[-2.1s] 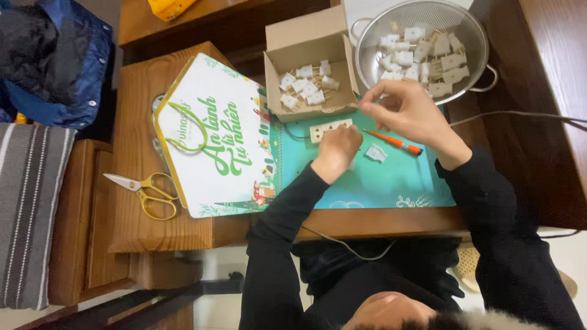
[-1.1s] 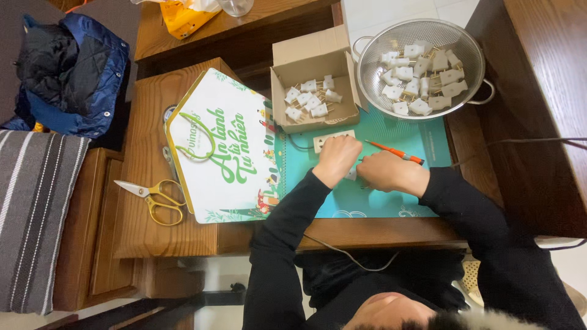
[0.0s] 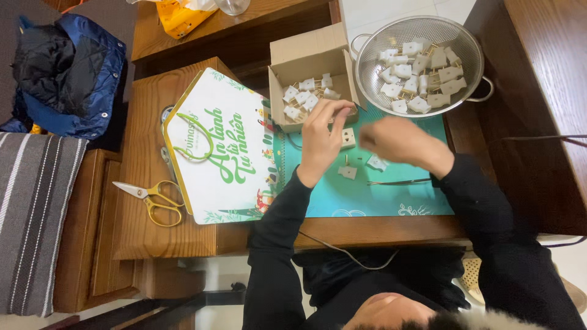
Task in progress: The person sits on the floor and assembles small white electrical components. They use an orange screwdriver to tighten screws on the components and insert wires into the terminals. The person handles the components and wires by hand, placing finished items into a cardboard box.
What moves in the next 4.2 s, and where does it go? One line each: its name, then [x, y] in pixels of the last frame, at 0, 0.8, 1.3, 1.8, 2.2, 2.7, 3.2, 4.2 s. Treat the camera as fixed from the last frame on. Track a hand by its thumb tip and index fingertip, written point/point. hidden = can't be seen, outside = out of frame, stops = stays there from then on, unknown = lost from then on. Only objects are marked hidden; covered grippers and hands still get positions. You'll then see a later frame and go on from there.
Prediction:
orange screwdriver: [388, 147] [388, 147] [388, 147] [402, 140] [382, 143] [384, 103] [370, 109] [369, 110]
brass plug pin: [349, 106] [352, 106] [339, 100] [328, 94] [322, 91] [323, 94] [324, 101] [320, 97]
left hand: [346, 107]/[353, 105] [356, 112]/[349, 101] [338, 104]/[337, 95] [331, 101]/[327, 91] [324, 98]/[321, 88] [322, 103]/[320, 89] [325, 107]/[324, 93] [319, 102]/[317, 92]
right hand: [364, 144]/[368, 143] [358, 109]/[356, 106] [357, 108]/[348, 104] [390, 143]/[390, 148] [392, 139]/[393, 146] [379, 105]/[371, 97] [374, 104]/[367, 102] [381, 100]/[373, 101]

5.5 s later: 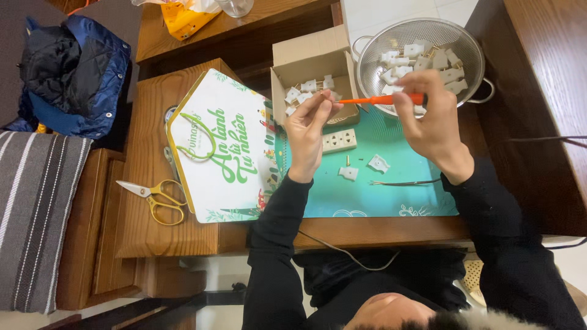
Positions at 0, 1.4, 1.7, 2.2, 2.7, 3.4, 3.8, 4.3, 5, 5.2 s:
orange screwdriver: [382, 100] [389, 95] [390, 95] [394, 96] [395, 98] [396, 100] [394, 99] [393, 99] [400, 90] [397, 88]
brass plug pin: [329, 98] [336, 102] [338, 102] [339, 105] [338, 106] [338, 111] [337, 106] [337, 105] [322, 95] [323, 95]
left hand: [327, 103]/[326, 90] [337, 108]/[335, 97] [339, 109]/[337, 98] [339, 113]/[335, 100] [340, 113]/[334, 102] [337, 115]/[334, 108] [338, 114]/[331, 102] [340, 114]/[335, 101] [327, 103]/[321, 83] [323, 102]/[322, 85]
right hand: [397, 92]/[399, 83] [407, 89]/[413, 78] [405, 89]/[416, 76] [415, 81]/[419, 82] [414, 84]/[417, 86] [410, 86]/[418, 94] [403, 96]/[414, 89] [405, 91]/[408, 94] [416, 78]/[421, 82] [413, 77]/[417, 83]

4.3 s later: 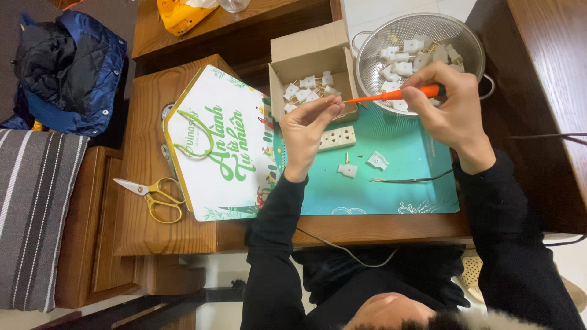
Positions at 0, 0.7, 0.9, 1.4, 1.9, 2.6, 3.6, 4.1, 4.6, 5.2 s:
orange screwdriver: [393, 95] [400, 86] [396, 84] [391, 88] [386, 88] [401, 140] hidden hidden hidden hidden
brass plug pin: [336, 102] [320, 91] [321, 91] [323, 90] [325, 91] [322, 91] [322, 97] [329, 101] [331, 101] [335, 101]
dark electrical cable with stripped ends: [433, 178] [433, 178] [433, 178] [433, 178] [433, 178] [433, 178] [443, 143] [432, 128] stops
left hand: [338, 111]/[334, 97] [325, 100]/[319, 79] [322, 98]/[320, 81] [320, 99]/[326, 87] [323, 101]/[326, 86] [321, 99]/[319, 83] [323, 104]/[318, 84] [330, 106]/[327, 90] [332, 106]/[330, 92] [336, 106]/[334, 93]
right hand: [404, 87]/[407, 90] [416, 73]/[420, 78] [412, 73]/[417, 78] [406, 78]/[411, 83] [397, 86]/[395, 80] [398, 155]/[403, 143] [361, 131]/[357, 127] [351, 110]/[347, 106] [348, 105]/[344, 101] [351, 101]/[350, 104]

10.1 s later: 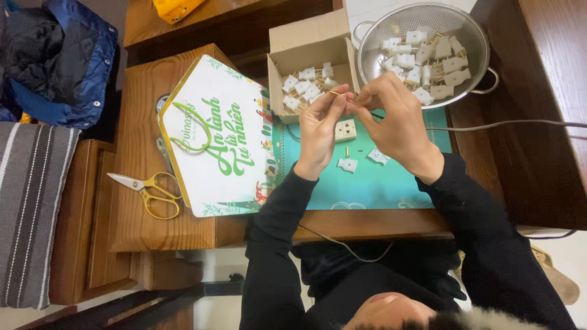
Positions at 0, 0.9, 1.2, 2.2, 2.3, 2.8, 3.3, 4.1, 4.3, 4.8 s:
orange screwdriver: hidden hidden hidden [393, 98] [398, 92] [392, 93] [395, 95] [401, 90] stops
brass plug pin: [338, 94] [331, 89] [324, 87] [321, 88] [322, 90] [323, 91] [329, 94] [344, 100] stops
dark electrical cable with stripped ends: [448, 129] [435, 122] [430, 118] [404, 128] [409, 129] [412, 130] [413, 130] [422, 138] stops
left hand: [343, 96]/[346, 83] [334, 95]/[337, 82] [327, 93]/[329, 80] [325, 97]/[330, 84] [326, 97]/[332, 87] [328, 98]/[334, 87] [334, 99]/[340, 89] [345, 104]/[352, 98] stops
right hand: [352, 101]/[360, 97] [359, 141]/[359, 141] [390, 145]/[392, 138] [394, 100]/[400, 94] [397, 96]/[402, 85] [393, 93]/[401, 90] [396, 92]/[403, 91] [404, 86]/[422, 78] [409, 90]/[422, 85] [403, 89]/[424, 81]

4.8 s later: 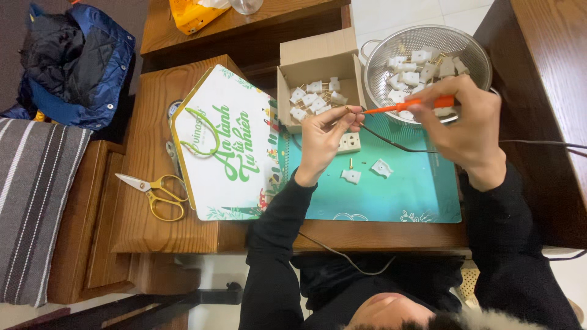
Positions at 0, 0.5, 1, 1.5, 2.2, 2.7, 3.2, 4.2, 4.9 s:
brass plug pin: [354, 112] [352, 111] [350, 110] [351, 110] [347, 109] [348, 109] [349, 111] [351, 112] [338, 103]
left hand: [354, 116]/[360, 109] [352, 115]/[358, 108] [352, 114]/[357, 108] [352, 114]/[358, 108] [349, 114]/[353, 105] [350, 113]/[355, 106] [351, 114]/[357, 108] [351, 117]/[357, 110] [340, 109]/[346, 99]
right hand: [408, 103]/[429, 96] [412, 94]/[428, 100] [412, 104]/[429, 96] [405, 103]/[426, 97] [408, 100]/[424, 99] [406, 102]/[423, 96] [402, 115]/[415, 105] [401, 115]/[406, 108] [400, 116]/[397, 101]

